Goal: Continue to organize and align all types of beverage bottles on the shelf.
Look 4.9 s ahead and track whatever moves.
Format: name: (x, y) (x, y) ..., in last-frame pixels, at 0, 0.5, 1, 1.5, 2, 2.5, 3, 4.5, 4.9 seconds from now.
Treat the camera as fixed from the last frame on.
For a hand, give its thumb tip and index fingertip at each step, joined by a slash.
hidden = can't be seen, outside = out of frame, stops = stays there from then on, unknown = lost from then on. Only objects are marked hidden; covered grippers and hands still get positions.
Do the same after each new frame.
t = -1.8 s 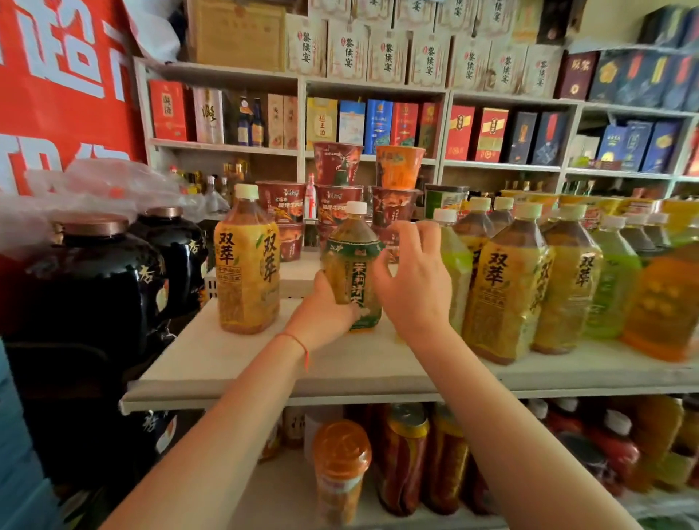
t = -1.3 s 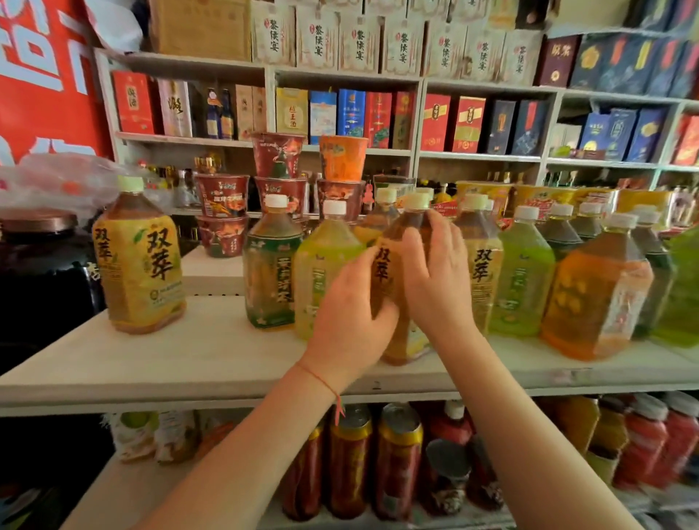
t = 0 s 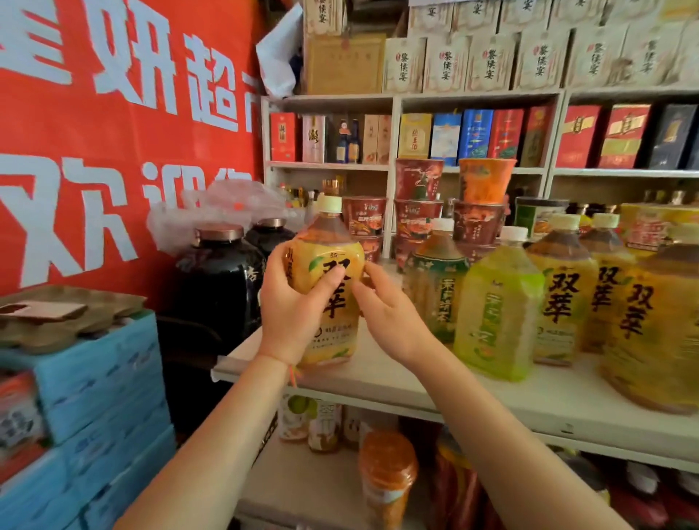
yellow-label tea bottle: (324, 286) (286, 282) (288, 275) stops
yellow-label tea bottle: (659, 326) (659, 326) (659, 326) (659, 326) (649, 323) (632, 320) (482, 263) (356, 281) (356, 281)
left hand: (343, 267)/(311, 241) (269, 260)/(269, 249) (304, 294)/(257, 248) (340, 258)/(351, 251) (669, 351)/(620, 285) outside/(636, 283) (533, 284)/(484, 226) (557, 299)/(503, 229) (543, 288)/(486, 241)
right hand: (351, 278)/(339, 269) (276, 322)/(311, 276) (312, 295)/(322, 278) (398, 266)/(398, 250) (657, 275)/outside (693, 300)/(696, 320) (517, 249)/(515, 242) (563, 255)/(590, 247) (529, 276)/(568, 248)

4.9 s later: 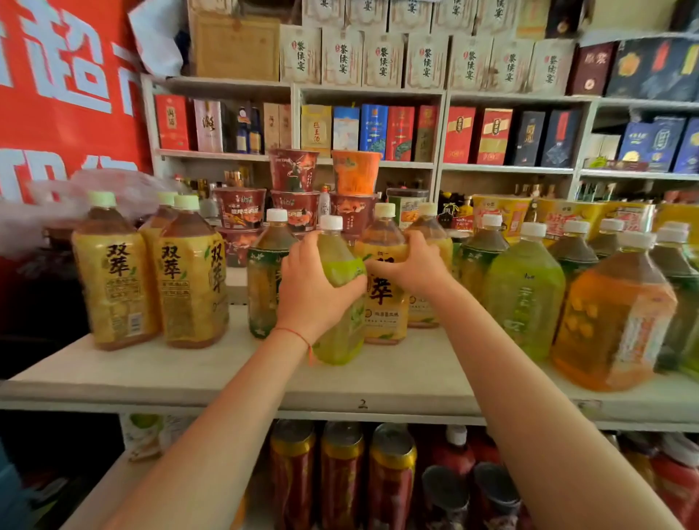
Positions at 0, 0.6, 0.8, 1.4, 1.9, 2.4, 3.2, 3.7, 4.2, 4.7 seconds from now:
yellow-label tea bottle: (382, 279) (404, 288) (433, 281) (193, 286) (131, 282) (131, 294) stops
yellow-label tea bottle: (428, 251) (428, 251) (428, 251) (428, 251) (428, 251) (428, 251) (416, 271) (420, 275) (407, 241) (243, 285)
lime green drink bottle: (334, 293) (335, 292) (353, 290) (368, 292) (368, 292) (368, 292) (364, 288) (362, 288) (375, 288) (388, 288)
left hand: (365, 273)/(318, 230) (363, 272)/(316, 228) (375, 248)/(346, 229) (175, 311)/(151, 252) (164, 315)/(66, 256) (341, 296)/(329, 246) (393, 290)/(351, 227) (392, 289)/(347, 229) (331, 241)/(349, 252) (200, 283)/(205, 255)
right hand: (363, 262)/(405, 234) (383, 272)/(423, 263) (418, 253)/(449, 245) (159, 276)/(209, 256) (128, 289)/(177, 270) (397, 253)/(411, 242) (404, 263)/(434, 256) (404, 270)/(441, 258) (395, 217)/(434, 213) (207, 285)/(259, 267)

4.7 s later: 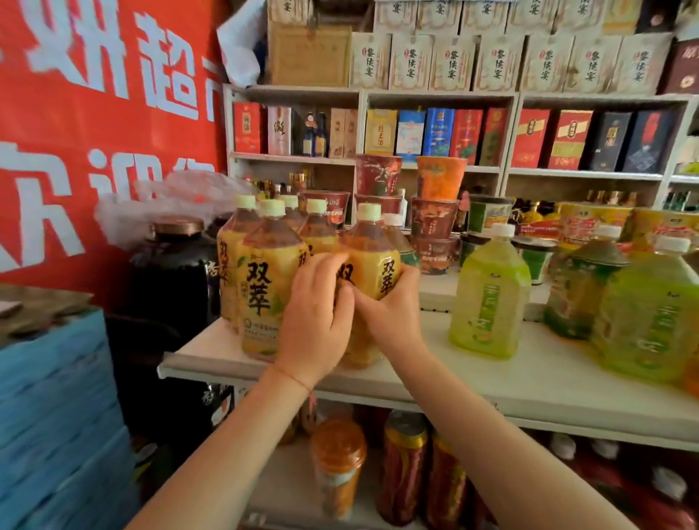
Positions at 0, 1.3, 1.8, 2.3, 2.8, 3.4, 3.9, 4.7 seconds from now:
yellow-label tea bottle: (368, 284) (349, 288) stops
dark green jasmine tea bottle: (400, 246) (427, 289) (460, 304) (470, 299) (513, 292) (508, 289) stops
lime green drink bottle: (490, 295) (490, 295) (490, 295) (530, 299) (565, 302) (573, 299) stops
left hand: (343, 281)/(344, 256) (411, 298)/(414, 249) (493, 304)/(434, 251) (495, 292)/(445, 251) (542, 303)/(492, 250) (698, 274)/outside outside outside
right hand: (342, 283)/(384, 269) (433, 224)/(445, 232) (509, 237)/(528, 217) (516, 286)/(563, 248) (550, 286)/(599, 248) outside outside outside

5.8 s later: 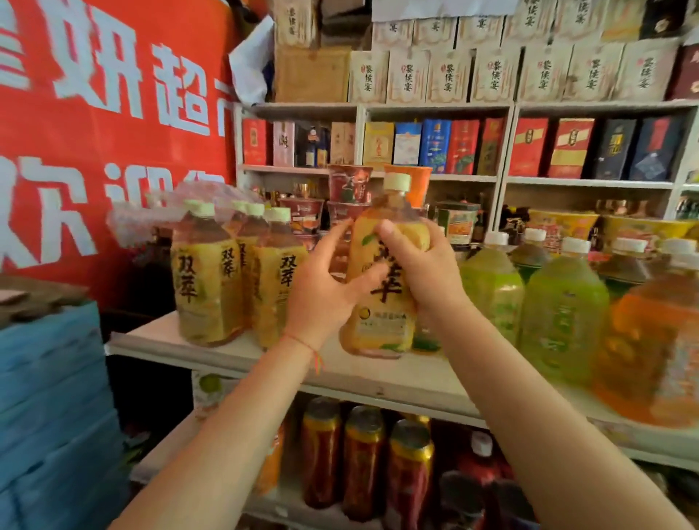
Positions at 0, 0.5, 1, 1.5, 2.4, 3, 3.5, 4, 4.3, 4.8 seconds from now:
yellow-label tea bottle: (387, 271) (338, 273) (318, 265) (315, 271) stops
dark green jasmine tea bottle: hidden hidden hidden hidden hidden hidden hidden (513, 284) (510, 288) (498, 286)
lime green drink bottle: (489, 290) (489, 290) (489, 290) (478, 302) (525, 325) (589, 334) (611, 340) (597, 325) stops
left hand: (382, 262)/(356, 227) (309, 270)/(263, 227) (306, 271)/(261, 230) (452, 280)/(406, 232) (571, 293)/(515, 262) (630, 309)/(563, 277) (590, 295)/(568, 282) (441, 280)/(430, 236) (429, 284)/(429, 241) (425, 284)/(424, 241)
right hand: (378, 223)/(394, 216) (322, 233)/(358, 230) (326, 242)/(332, 232) (485, 233)/(495, 220) (573, 225)/(574, 221) (670, 260)/(681, 243) (655, 242)/(650, 234) (485, 268)/(503, 240) (495, 268)/(516, 252) (474, 278)/(487, 245)

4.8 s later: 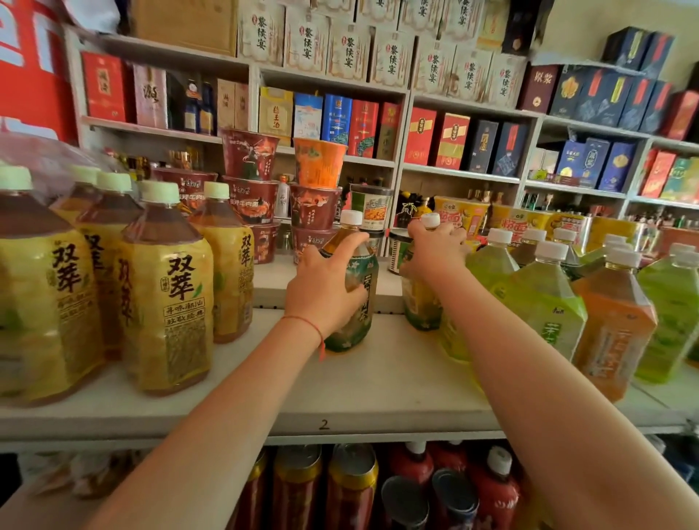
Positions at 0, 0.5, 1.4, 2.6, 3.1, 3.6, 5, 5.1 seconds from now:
dark green jasmine tea bottle: (349, 284) (309, 278) (319, 282) stops
dark green jasmine tea bottle: (424, 275) (365, 288) (380, 275) stops
dark green jasmine tea bottle: (624, 307) (624, 307) (624, 307) (624, 307) (624, 307) (624, 307) (570, 334) (538, 328)
lime green drink bottle: (537, 315) (537, 315) (537, 315) (552, 322) (554, 322) (562, 322) (517, 296) (517, 297)
orange drink bottle: (609, 326) (609, 326) (609, 326) (676, 341) (665, 339) (684, 336) stops
left hand: (362, 280)/(361, 230) (333, 269)/(324, 222) (522, 289)/(498, 248) (564, 312)/(518, 276) (561, 312)/(517, 275) (566, 311)/(520, 274) (514, 279)/(471, 266) (474, 256)/(458, 265)
right hand: (404, 269)/(415, 234) (347, 285)/(343, 230) (552, 225)/(554, 202) (684, 268)/(665, 292) (656, 296)/(675, 256) (669, 294)/outside (589, 312)/(547, 275) (549, 305)/(522, 271)

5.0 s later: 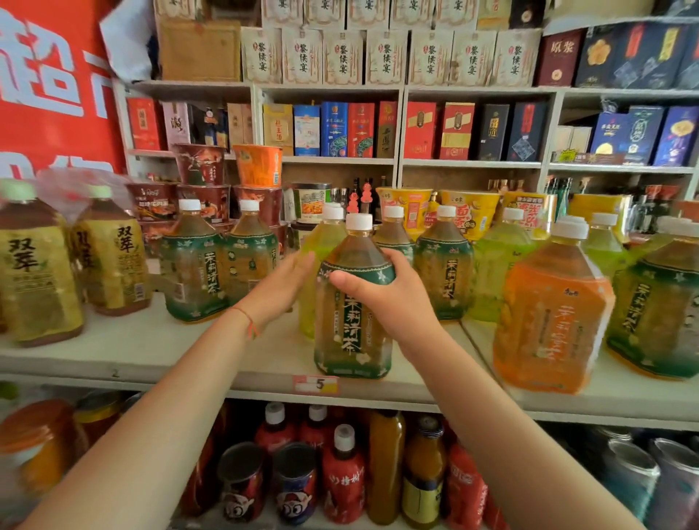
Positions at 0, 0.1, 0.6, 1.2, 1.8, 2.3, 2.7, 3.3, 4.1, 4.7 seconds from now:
dark green jasmine tea bottle: (355, 303) (322, 296) (189, 276) (194, 278) (194, 278) (194, 278) (190, 273) (148, 277) stops
dark green jasmine tea bottle: (393, 235) (393, 235) (393, 235) (385, 272) (390, 276) (391, 293) (293, 295) (216, 277) stops
dark green jasmine tea bottle: (443, 267) (443, 267) (443, 267) (443, 267) (443, 267) (443, 267) (443, 267) (443, 267) (436, 267) (399, 280)
left hand: (324, 251)/(320, 245) (275, 231)/(293, 242) (223, 286)/(172, 226) (335, 283)/(304, 224) (357, 288)/(312, 225) (361, 289)/(313, 225) (240, 250)/(214, 208) (179, 268)/(166, 230) (355, 271)/(317, 224) (354, 271)/(315, 226)
right hand: (330, 275)/(365, 248) (291, 269)/(338, 245) (246, 270)/(237, 260) (359, 241)/(419, 215) (362, 248)/(409, 223) (366, 267)/(411, 235) (271, 279)/(298, 234) (197, 254)/(229, 228) (412, 246)/(464, 231) (370, 246)/(406, 232)

